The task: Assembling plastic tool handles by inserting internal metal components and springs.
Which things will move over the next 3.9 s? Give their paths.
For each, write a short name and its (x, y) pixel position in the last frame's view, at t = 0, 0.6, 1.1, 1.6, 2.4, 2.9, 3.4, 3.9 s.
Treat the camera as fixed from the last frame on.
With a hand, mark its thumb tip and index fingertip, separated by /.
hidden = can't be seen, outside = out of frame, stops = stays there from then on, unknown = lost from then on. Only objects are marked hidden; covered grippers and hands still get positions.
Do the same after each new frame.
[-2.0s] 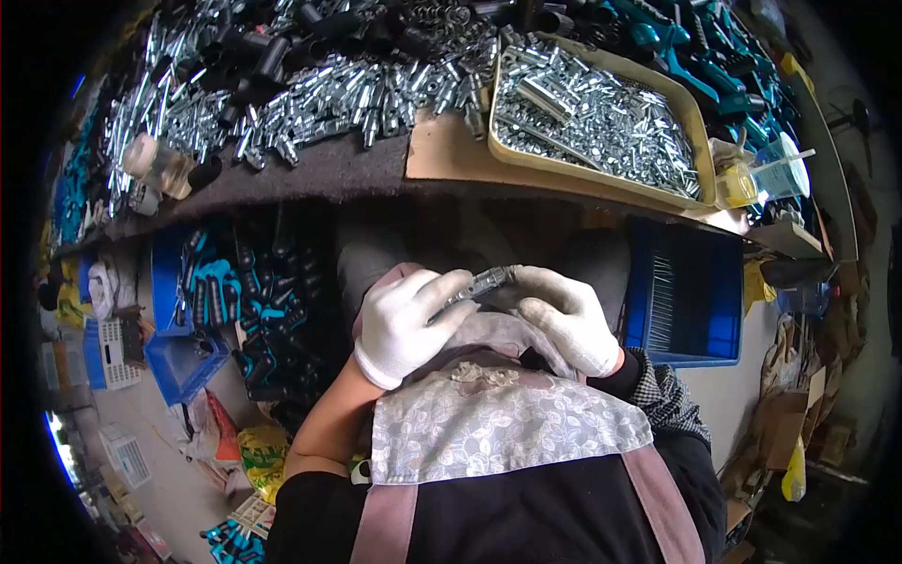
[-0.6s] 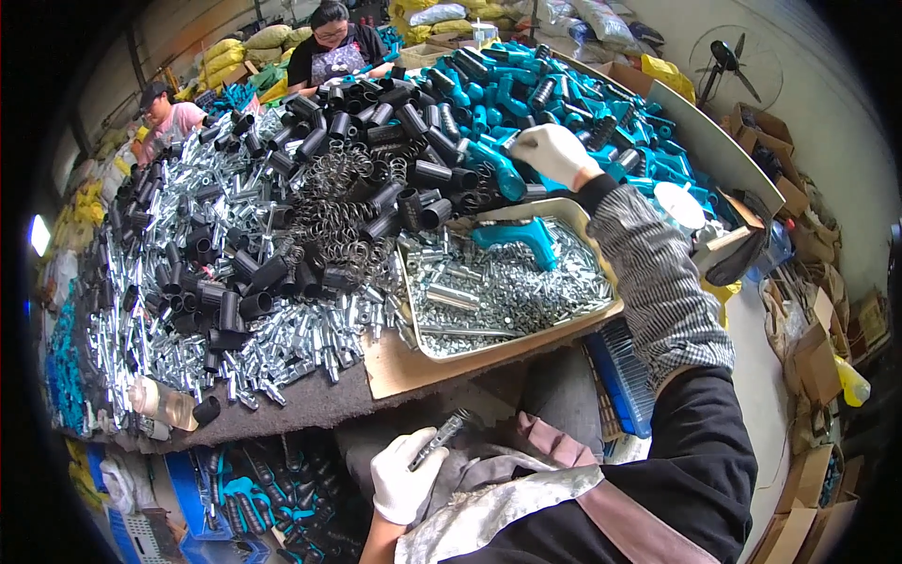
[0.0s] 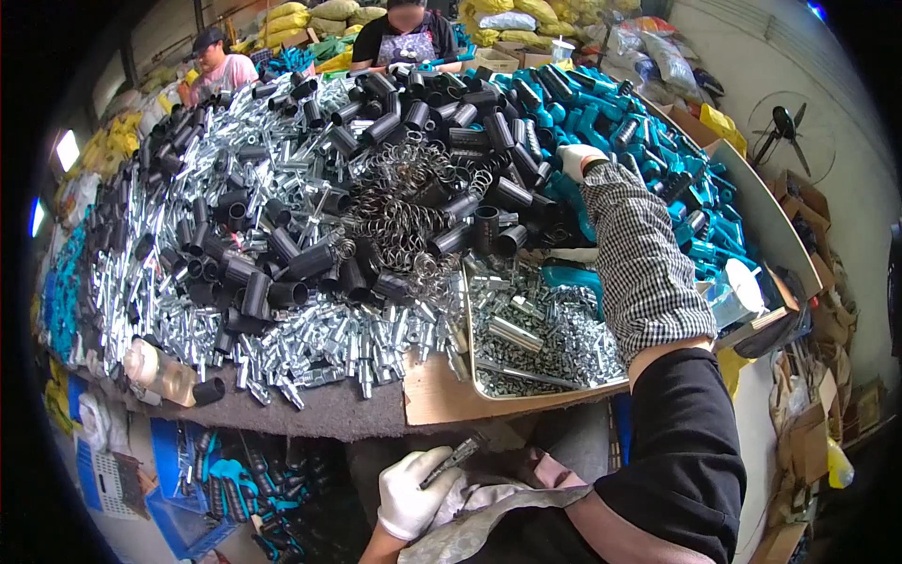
metal valve core tube: (452, 460) (476, 503) (487, 513) (494, 512) (511, 504) (522, 500) hidden hidden
teal slotted plastic barrel: hidden (609, 229) (602, 299) (551, 485) (501, 527) (523, 501) (492, 509) (495, 512)
left hand: (457, 473)/(448, 456) (474, 516)/(468, 500) (483, 527)/(477, 507) (489, 524)/(485, 508) (518, 532)/(512, 499) (519, 520)/(515, 491) (500, 512)/(493, 487) (502, 519)/(495, 495)
right hand: (567, 166)/(560, 162) (640, 223)/(639, 194) (587, 339)/(595, 304) (581, 503)/(558, 459) (505, 524)/(483, 492) (552, 313)/(551, 306) (519, 502)/(513, 496) (527, 504)/(525, 497)

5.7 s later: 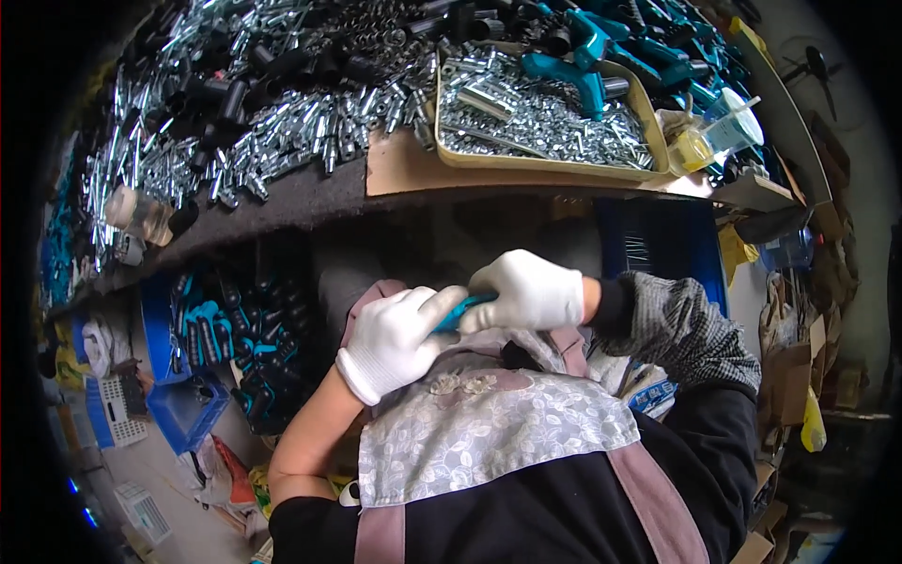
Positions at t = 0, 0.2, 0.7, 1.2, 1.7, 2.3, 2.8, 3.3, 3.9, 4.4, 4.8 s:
metal valve core tube: hidden (466, 304) (466, 297) (480, 297) (485, 291) (491, 285) hidden hidden hidden (273, 366) (340, 362)
teal slotted plastic barrel: (462, 309) (470, 302) (471, 295) (480, 297) (455, 306) (488, 283) (452, 244) (445, 232) (301, 253) (230, 319) (350, 286)
black ribbed plastic sleeve: (183, 217) (183, 217) (183, 217) (183, 217) (183, 217) (183, 217) (183, 217) (183, 217) (183, 217) (178, 231) (376, 225)
left hand: (453, 335)/(459, 294) (451, 330)/(452, 290) (457, 324)/(452, 284) (455, 325)/(462, 259) (457, 326)/(461, 251) (472, 315)/(469, 272) (443, 276)/(439, 247) (443, 278)/(428, 242) (302, 288)/(312, 258) (226, 338)/(240, 312) (337, 306)/(357, 283)
right hand: (471, 328)/(479, 305) (530, 157)/(534, 145) (558, 114)/(554, 107) (479, 273)/(477, 260) (475, 318)/(468, 287) (523, 132)/(525, 128) (489, 246)/(492, 234) (454, 260)/(471, 254) (296, 279)/(301, 247) (197, 232)/(186, 212) (388, 217)/(380, 205)

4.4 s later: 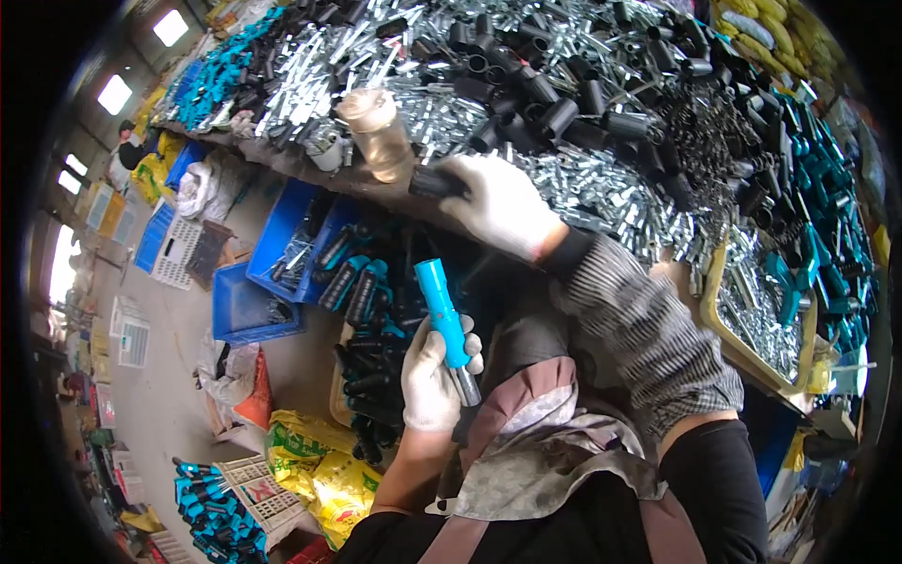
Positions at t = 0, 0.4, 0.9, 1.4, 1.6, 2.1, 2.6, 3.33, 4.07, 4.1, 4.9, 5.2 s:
metal valve core tube: (464, 384) (546, 423) (642, 460) hidden hidden hidden hidden hidden hidden hidden hidden hidden
teal slotted plastic barrel: (443, 310) (593, 367) (667, 436) (703, 421) (689, 416) (685, 409) (683, 401) (681, 392) (682, 379) (680, 378) (671, 376) (667, 367)
black ribbed plastic sleeve: (437, 183) (651, 338) (696, 406) (696, 426) (680, 422) (675, 414) (673, 407) (671, 396) (671, 383) (669, 382) (660, 381) (656, 371)
teal pistol-grip handle with black grip: (809, 257) (809, 257) (809, 257) (809, 257) (809, 257) (819, 271) (816, 334) stops
left hand: (431, 328)/(452, 309) (585, 382)/(589, 362) (669, 419)/(663, 418) (698, 454)/(692, 406) (683, 449)/(676, 402) (675, 442)/(673, 396) (673, 432)/(670, 388) (671, 422)/(670, 379) (672, 413)/(668, 366) (671, 412)/(668, 366) (664, 409)/(656, 361) (664, 399)/(651, 352)
right hand: (460, 203)/(454, 173) (663, 339)/(652, 318) (711, 408)/(712, 372) (777, 369)/(778, 358) (804, 337)/(806, 332) (806, 255)/(812, 256) (817, 290)/(818, 286) (794, 272)/(795, 255) (814, 244)/(813, 237) (810, 256)/(809, 256) (800, 335)/(801, 282) (801, 322)/(805, 287)

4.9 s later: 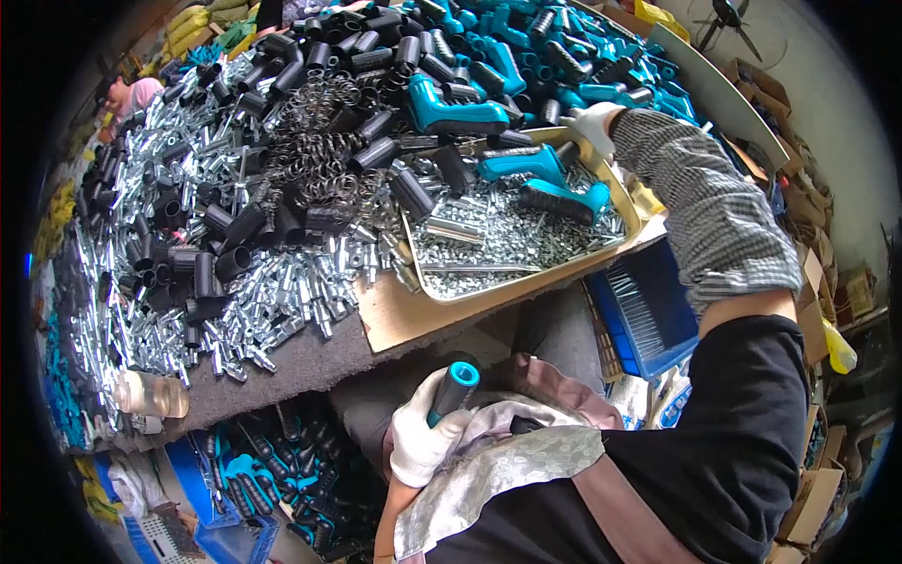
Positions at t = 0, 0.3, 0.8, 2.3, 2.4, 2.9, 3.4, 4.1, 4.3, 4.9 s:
teal slotted plastic barrel: (462, 375) (453, 370) (466, 369) (513, 394) (500, 393) (475, 385) (449, 375) (452, 391) (467, 407) (441, 494)
black ribbed plastic sleeve: (451, 393) (442, 387) (454, 388) (497, 413) (486, 413) (488, 422) (440, 398) (440, 415) (452, 426) (480, 456)
teal pistol-grip handle with black grip: (450, 110) (450, 110) (450, 110) (450, 110) (450, 110) (450, 110) (450, 110) (537, 364) (548, 370) (534, 357)
metal coil spring: hidden hidden hidden hidden hidden hidden (454, 350) (464, 371) (476, 389) hidden
left hand: (475, 414)/(443, 371) (465, 407)/(435, 364) (480, 407)/(449, 365) (526, 437)/(492, 387) (515, 433)/(479, 387) (500, 434)/(485, 402) (481, 423)/(430, 373) (464, 433)/(429, 396) (471, 452)/(435, 408) (480, 476)/(476, 442)
right hand: (600, 166)/(559, 123) (589, 156)/(566, 125) (577, 129)/(566, 117) (552, 121)/(556, 113) (549, 153)/(545, 137) (480, 409)/(501, 372) (426, 220)/(399, 185) (546, 356)/(505, 337) (546, 363)/(510, 347) (542, 429)/(513, 447)

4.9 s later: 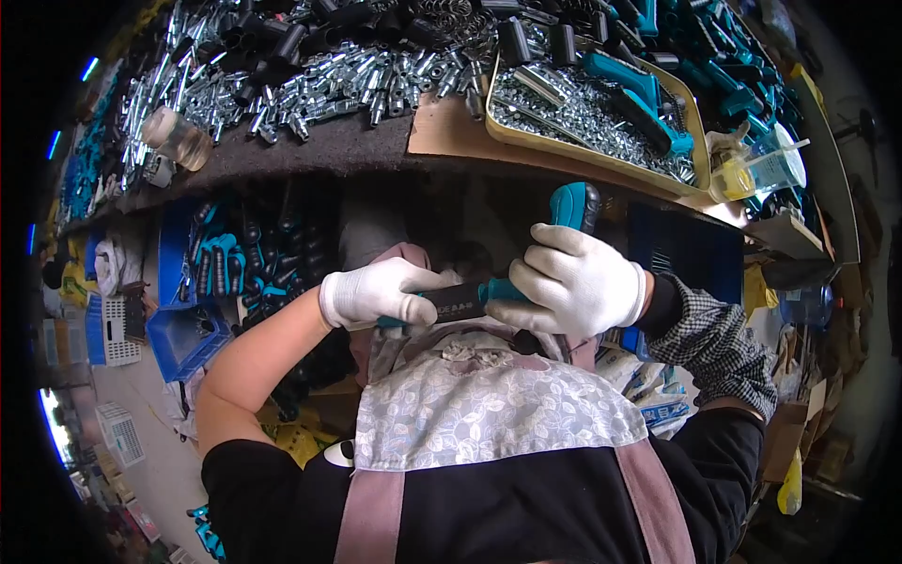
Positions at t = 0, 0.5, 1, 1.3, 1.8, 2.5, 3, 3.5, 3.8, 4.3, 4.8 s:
metal valve core tube: hidden (314, 255) (302, 231) (296, 216) hidden hidden hidden hidden (426, 197) (426, 229) (445, 254)
teal slotted plastic barrel: (390, 320) (395, 298) (399, 279) hidden hidden hidden (420, 312) (426, 263) (447, 235) (457, 250) (481, 266)
black ribbed plastic sleeve: (452, 302) (459, 266) (434, 275) (436, 254) (412, 255) (409, 294) (442, 303) (457, 277) (468, 273) hidden hidden
teal pistol-grip handle with black grip: (560, 233) (543, 287) (520, 287) (520, 295) (475, 229) (495, 277) (510, 285) (511, 304) (490, 304) (553, 276) (594, 271)
small metal nozzle fitting: hidden hidden hidden hidden hidden hidden hidden hidden hidden (327, 168) (404, 240)
left hand: (440, 319)/(455, 299) (424, 286)/(453, 236) (396, 275)/(404, 260) (394, 236)/(401, 226) (417, 272)/(410, 253) (419, 292)/(409, 273) (427, 300)/(426, 281) (407, 227)/(421, 212) (269, 147)/(274, 130) (329, 174)/(324, 165) (418, 256)/(418, 238)
right hand: (530, 308)/(491, 302) (520, 285)/(492, 257) (499, 300)/(474, 263) (506, 259)/(472, 239) (521, 253)/(508, 229) (515, 218)/(489, 195) (501, 228)/(495, 240) (444, 244)/(426, 271) (435, 264)/(426, 250) (440, 268)/(429, 220) (457, 279)/(451, 237)

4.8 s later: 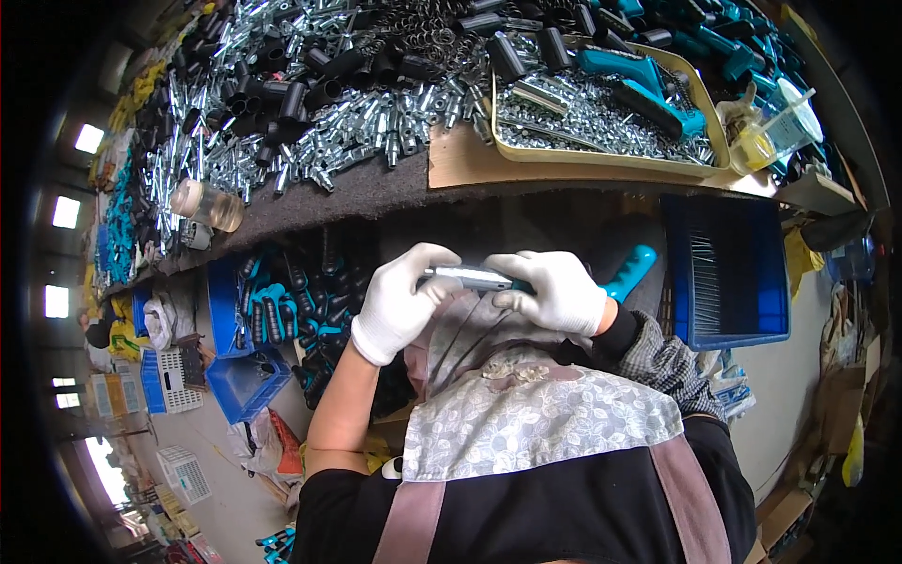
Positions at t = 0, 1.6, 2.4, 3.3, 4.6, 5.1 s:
teal slotted plastic barrel: (519, 286) hidden hidden hidden (414, 246) (259, 257)
black ribbed plastic sleeve: hidden hidden hidden hidden (392, 252) (250, 260)
teal pistol-grip handle with black grip: (630, 274) (633, 267) (497, 286) hidden (344, 269) (228, 276)
left hand: (457, 286)/(454, 268) (458, 298)/(459, 279) (498, 311)/(492, 270) (525, 295)/(516, 282) (348, 307)/(321, 270) (238, 286)/(216, 279)
right hand: (498, 302)/(486, 262) (506, 304)/(499, 269) (521, 247)/(517, 241) (506, 261)/(503, 258) (570, 228)/(559, 228) (551, 249)/(544, 248)

